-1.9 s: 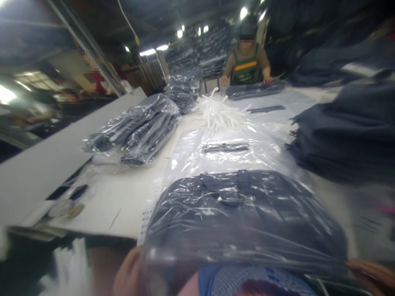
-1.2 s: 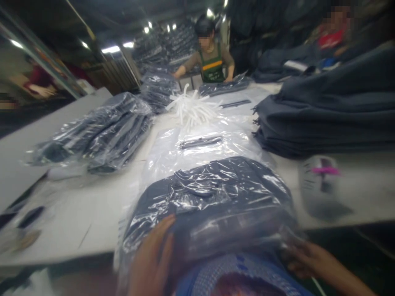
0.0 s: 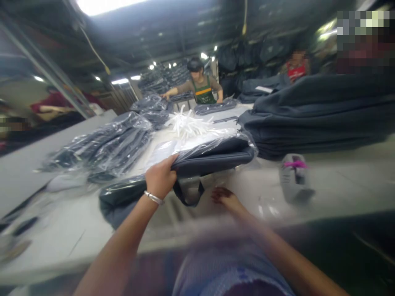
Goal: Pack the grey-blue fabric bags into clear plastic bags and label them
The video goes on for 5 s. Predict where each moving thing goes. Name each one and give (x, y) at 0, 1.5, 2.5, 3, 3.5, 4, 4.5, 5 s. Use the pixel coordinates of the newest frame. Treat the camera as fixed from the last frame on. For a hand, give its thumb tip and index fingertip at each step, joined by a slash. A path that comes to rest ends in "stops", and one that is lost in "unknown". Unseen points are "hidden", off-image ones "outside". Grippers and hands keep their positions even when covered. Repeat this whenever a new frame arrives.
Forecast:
grey-blue fabric bag: (182, 171) (193, 178) (203, 175) (202, 170) (189, 172) stops
clear plastic bag: (185, 181) (194, 189) (204, 188) (200, 181) (189, 185) (189, 181) (190, 178) (191, 178)
left hand: (173, 169)/(179, 155) (193, 192)/(201, 181) (136, 198)/(126, 188) (123, 227)/(126, 210) unknown
right hand: (213, 193)/(216, 190) (216, 199)/(215, 198) (171, 197)/(170, 203) (167, 192)/(168, 191) (207, 190)/(205, 192) (226, 193)/(226, 190) (231, 188)/(233, 185) unknown

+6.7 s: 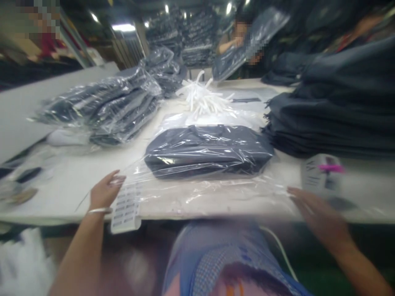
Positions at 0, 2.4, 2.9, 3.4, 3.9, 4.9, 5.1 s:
white label sheet: (127, 206) (121, 201) (103, 176) stops
left hand: (124, 179)/(119, 171) (132, 168)/(128, 170) (114, 147)/(99, 144) (184, 194)/(186, 184) (189, 203)/(192, 204) (195, 189)/(197, 174) (194, 190)/(196, 175)
right hand: (301, 202)/(292, 192) (203, 192)/(203, 191) unknown

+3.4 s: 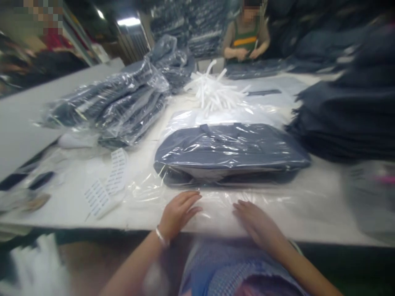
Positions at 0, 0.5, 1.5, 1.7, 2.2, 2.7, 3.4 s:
grey-blue fabric bag: (230, 155) (230, 155) (222, 164) (221, 163) (221, 165) stops
clear plastic bag: (228, 175) (228, 180) (227, 188) (226, 185) (225, 183) (225, 182) (226, 193)
left hand: (198, 209)/(200, 198) (203, 218)/(206, 219) (209, 200)/(211, 183) (207, 201)/(210, 185) unknown
right hand: (242, 222)/(233, 213) (268, 223)/(256, 220) (278, 199)/(272, 197) (298, 203)/(290, 197) unknown

